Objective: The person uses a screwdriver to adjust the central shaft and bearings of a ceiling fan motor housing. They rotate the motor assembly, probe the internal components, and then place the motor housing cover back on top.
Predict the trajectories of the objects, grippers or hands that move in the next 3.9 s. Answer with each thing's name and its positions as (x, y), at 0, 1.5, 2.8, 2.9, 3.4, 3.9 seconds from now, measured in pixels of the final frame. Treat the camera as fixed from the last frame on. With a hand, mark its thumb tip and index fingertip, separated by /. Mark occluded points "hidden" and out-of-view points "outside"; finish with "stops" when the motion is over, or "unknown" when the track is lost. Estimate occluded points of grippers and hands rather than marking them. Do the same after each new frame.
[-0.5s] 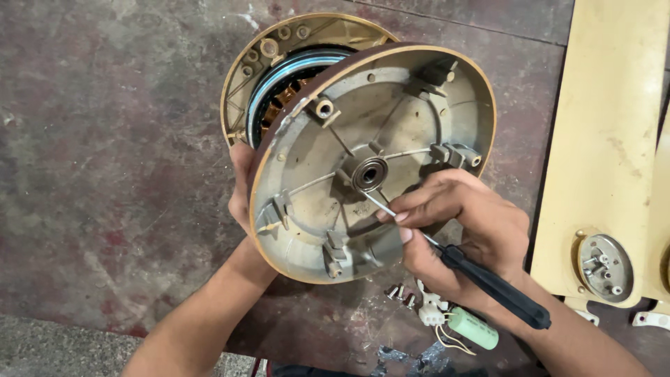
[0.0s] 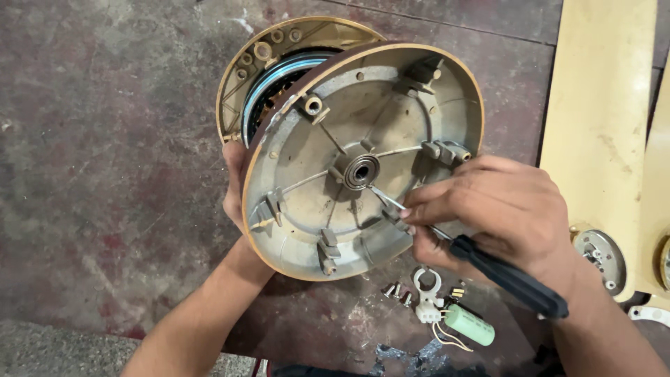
round fan motor housing cover: (362, 163) (347, 184) (356, 195) (359, 197) (367, 201) (367, 201)
black-handled screwdriver: (469, 251) (443, 272) (433, 286) (428, 291) (439, 289) (440, 278)
left hand: (226, 151)/(283, 121) (233, 150)/(309, 131) (240, 160)/(324, 131) (249, 161)/(328, 131) (267, 160)/(343, 140) (267, 158)/(345, 139)
right hand: (409, 221)/(420, 216) (414, 253)/(404, 238) (407, 260)/(392, 250) (403, 264)/(388, 254) (405, 286)/(400, 261) (415, 268)/(404, 257)

